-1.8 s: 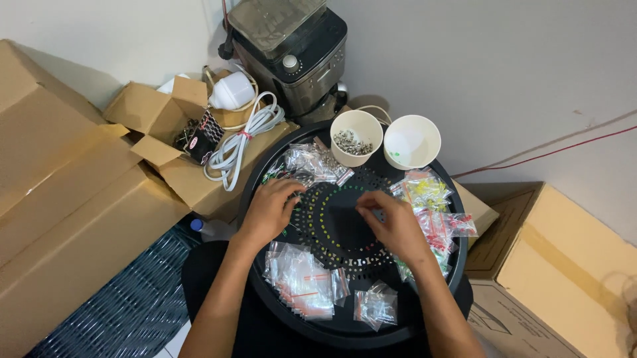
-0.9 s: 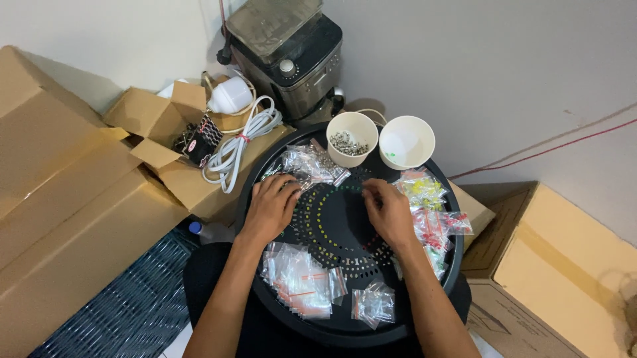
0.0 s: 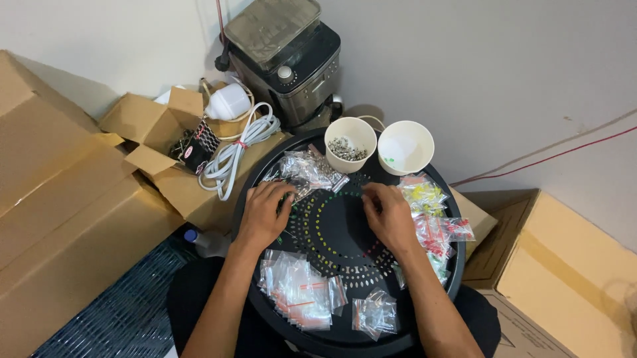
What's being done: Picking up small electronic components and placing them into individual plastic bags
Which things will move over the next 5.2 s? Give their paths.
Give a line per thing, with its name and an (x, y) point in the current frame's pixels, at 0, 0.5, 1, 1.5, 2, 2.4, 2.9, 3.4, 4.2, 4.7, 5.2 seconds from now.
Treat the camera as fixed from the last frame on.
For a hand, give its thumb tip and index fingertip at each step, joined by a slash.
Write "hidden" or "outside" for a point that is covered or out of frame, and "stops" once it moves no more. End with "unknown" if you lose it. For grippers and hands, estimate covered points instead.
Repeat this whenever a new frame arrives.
clear plastic bags of silver components: (309, 171) (309, 171) (310, 168) (304, 154) (302, 161) stops
left hand: (291, 195)/(295, 190) (296, 201)/(299, 196) (330, 202)/(331, 188) (314, 184)/(314, 171) (311, 193)/(315, 187) (312, 196)/(317, 188) (309, 196)/(315, 187) (294, 203)/(296, 208) (334, 205)/(332, 207) (300, 196)/(304, 196) (301, 196)/(306, 196)
right hand: (365, 197)/(364, 188) (368, 197)/(366, 189) (367, 196)/(363, 189) (369, 196)/(367, 190) (371, 196)/(368, 191) (395, 205)/(388, 202) (393, 223)/(389, 221) (397, 215)/(393, 217) (361, 208)/(351, 200) (347, 210)/(342, 204) (317, 237)/(318, 238)

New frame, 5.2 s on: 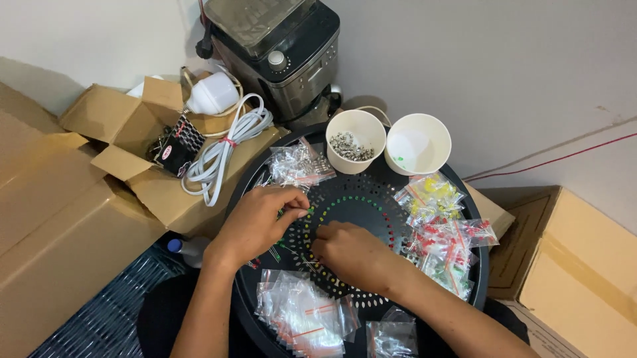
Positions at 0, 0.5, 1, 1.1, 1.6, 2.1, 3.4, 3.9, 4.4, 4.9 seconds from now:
left hand: (303, 211)/(309, 211) (303, 212)/(307, 213) (297, 204)/(306, 204) (298, 203)/(307, 201) (309, 210)/(316, 205) (296, 203)/(308, 196) (273, 204)/(293, 197) (284, 212)/(291, 206) (290, 213)/(298, 211) (287, 203)/(287, 205)
right hand: (321, 254)/(322, 256) (323, 255)/(324, 258) (305, 244)/(304, 242) (296, 238)/(295, 238) (321, 217)/(320, 204) (330, 194)/(322, 191) (293, 212)/(299, 217) (303, 210)/(305, 209) (337, 190)/(330, 191) (333, 191)/(325, 193)

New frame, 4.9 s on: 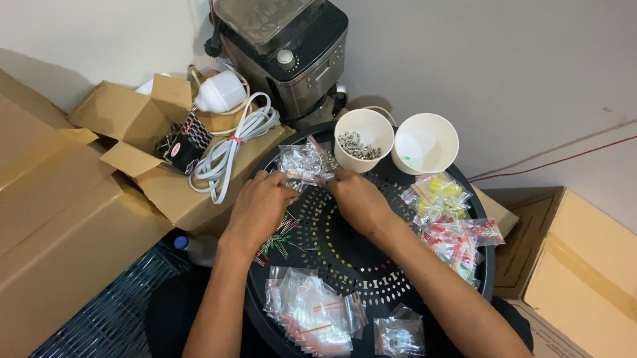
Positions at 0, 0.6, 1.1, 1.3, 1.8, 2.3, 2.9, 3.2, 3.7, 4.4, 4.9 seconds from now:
left hand: (295, 200)/(295, 202) (290, 197)/(292, 198) (287, 201)/(295, 198) (291, 203)/(304, 201) (296, 203)/(301, 193) (294, 203)/(300, 194) (285, 203)/(289, 205) (285, 201)/(289, 200) (276, 194)/(280, 190) (279, 194)/(281, 192) (285, 199)/(286, 195)
right hand: (341, 189)/(333, 191) (300, 213)/(300, 216) (306, 211)/(304, 211) (310, 207)/(308, 204) (350, 184)/(344, 185) (350, 184)/(346, 184) (348, 186)/(342, 187) (325, 193)/(318, 197) (296, 237)/(300, 238) (308, 231)/(309, 232) (352, 184)/(348, 180)

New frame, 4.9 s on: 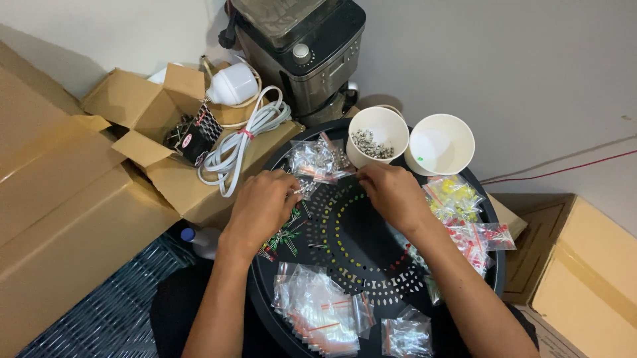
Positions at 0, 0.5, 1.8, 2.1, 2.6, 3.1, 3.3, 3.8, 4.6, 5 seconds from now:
right hand: (365, 183)/(360, 178) (365, 186)/(358, 183) (305, 241)/(304, 236) (320, 230)/(317, 227) (376, 181)/(370, 179) (372, 180)/(366, 183) (375, 182)/(365, 184) (311, 203)/(306, 198) (383, 186)/(380, 176) (385, 188)/(380, 179)

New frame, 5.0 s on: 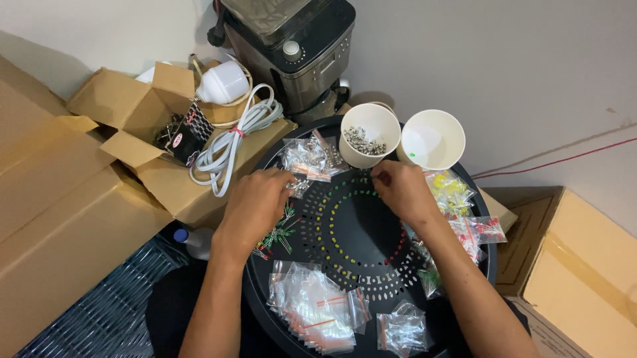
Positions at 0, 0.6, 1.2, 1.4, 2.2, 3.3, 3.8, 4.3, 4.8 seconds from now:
left hand: (287, 190)/(293, 183) (287, 192)/(292, 184) (286, 206)/(288, 207) (288, 210)/(284, 218) (287, 200)/(281, 209) (294, 197)/(290, 205) (287, 196)/(287, 202) (286, 195)/(289, 196) (286, 196)/(288, 185)
right hand: (377, 184)/(373, 175) (379, 181)/(373, 177) (380, 181)/(371, 171) (379, 184)/(371, 175) (358, 194)/(352, 185) (392, 178)/(383, 175) (398, 186)/(388, 182) (386, 185)/(377, 182) (292, 252)/(290, 249)

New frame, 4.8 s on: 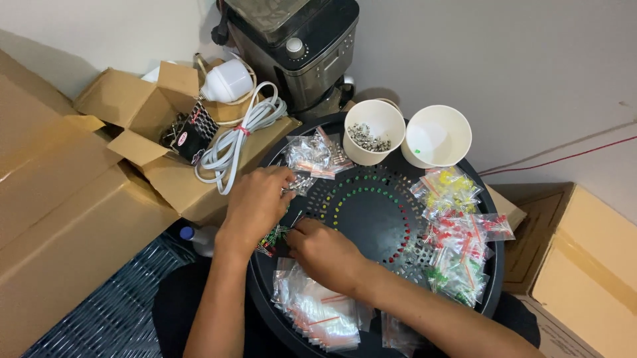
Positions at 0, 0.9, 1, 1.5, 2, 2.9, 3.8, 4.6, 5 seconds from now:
left hand: (289, 194)/(291, 183) (293, 193)/(295, 182) (294, 193)/(296, 181) (293, 194)/(296, 182) (297, 193)/(298, 181) (315, 190)/(324, 190) (325, 197)/(329, 190) (305, 187)/(306, 184) (310, 187)/(310, 184)
right hand: (296, 250)/(294, 247) (397, 189)/(389, 180) (405, 190)/(398, 186) (411, 195)/(406, 195) (367, 203)/(361, 197) (357, 211)/(351, 204) (410, 190)/(400, 185) (295, 232)/(299, 225) (298, 225)/(298, 228)

